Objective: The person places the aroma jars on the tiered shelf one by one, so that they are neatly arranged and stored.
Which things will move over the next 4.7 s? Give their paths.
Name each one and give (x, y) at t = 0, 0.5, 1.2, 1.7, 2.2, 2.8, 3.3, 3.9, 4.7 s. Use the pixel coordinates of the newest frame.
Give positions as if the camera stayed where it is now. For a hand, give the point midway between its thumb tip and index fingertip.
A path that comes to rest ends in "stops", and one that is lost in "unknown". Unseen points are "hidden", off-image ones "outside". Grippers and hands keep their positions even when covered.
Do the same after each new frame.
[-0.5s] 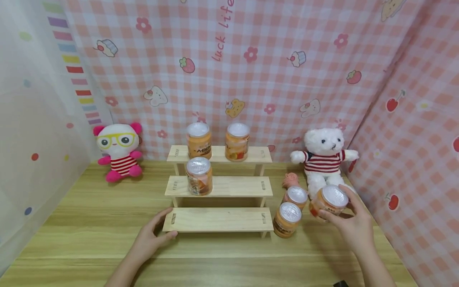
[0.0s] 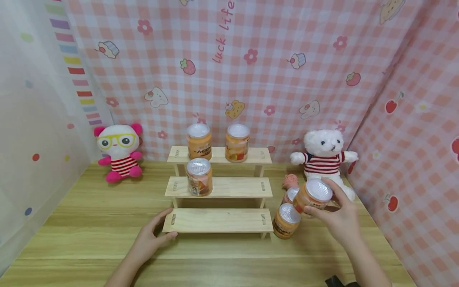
orange aroma jar with silver lid: (313, 196) (290, 190) (258, 185) (245, 178) (241, 177) stops
right hand: (310, 190) (286, 184) (254, 177) (243, 171) (238, 169) (238, 168) (255, 181) (280, 200) (288, 216)

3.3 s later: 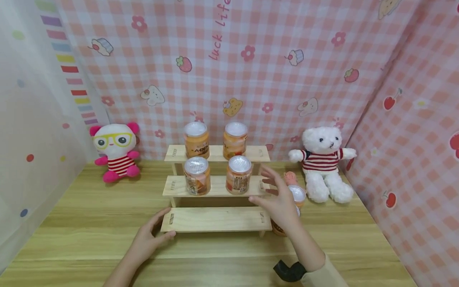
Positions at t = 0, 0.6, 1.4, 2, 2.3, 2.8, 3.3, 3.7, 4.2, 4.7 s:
orange aroma jar with silver lid: (281, 224) (281, 224) (281, 224) (285, 220) (286, 220) (287, 221) (291, 222) (289, 220) (269, 218) (239, 215)
right hand: (253, 180) (279, 199) (287, 214) (284, 214) (283, 213) (285, 214) (289, 215) (288, 213) (268, 211) (238, 209)

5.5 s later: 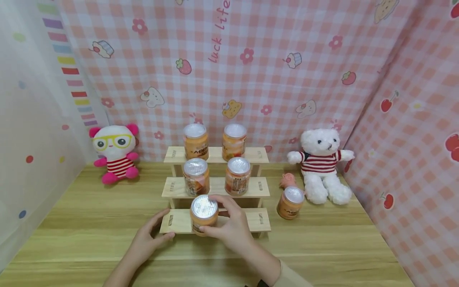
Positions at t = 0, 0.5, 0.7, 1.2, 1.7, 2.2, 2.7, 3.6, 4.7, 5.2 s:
orange aroma jar with silver lid: (204, 214) (197, 214) stops
right hand: (204, 209) (196, 207) (195, 207) (195, 207) (206, 210) (232, 213) (265, 205) (290, 196) stops

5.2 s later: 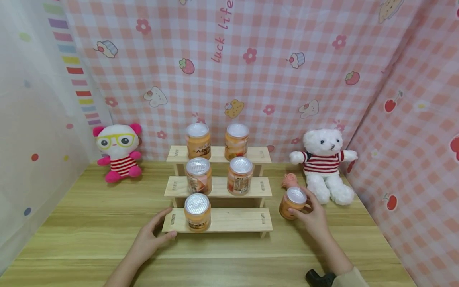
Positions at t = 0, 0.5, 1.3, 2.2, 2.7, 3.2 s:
orange aroma jar with silver lid: (293, 203) (295, 205) (292, 205) (260, 210) (250, 212) (244, 212)
right hand: (291, 196) (294, 197) (291, 198) (259, 204) (249, 205) (243, 205)

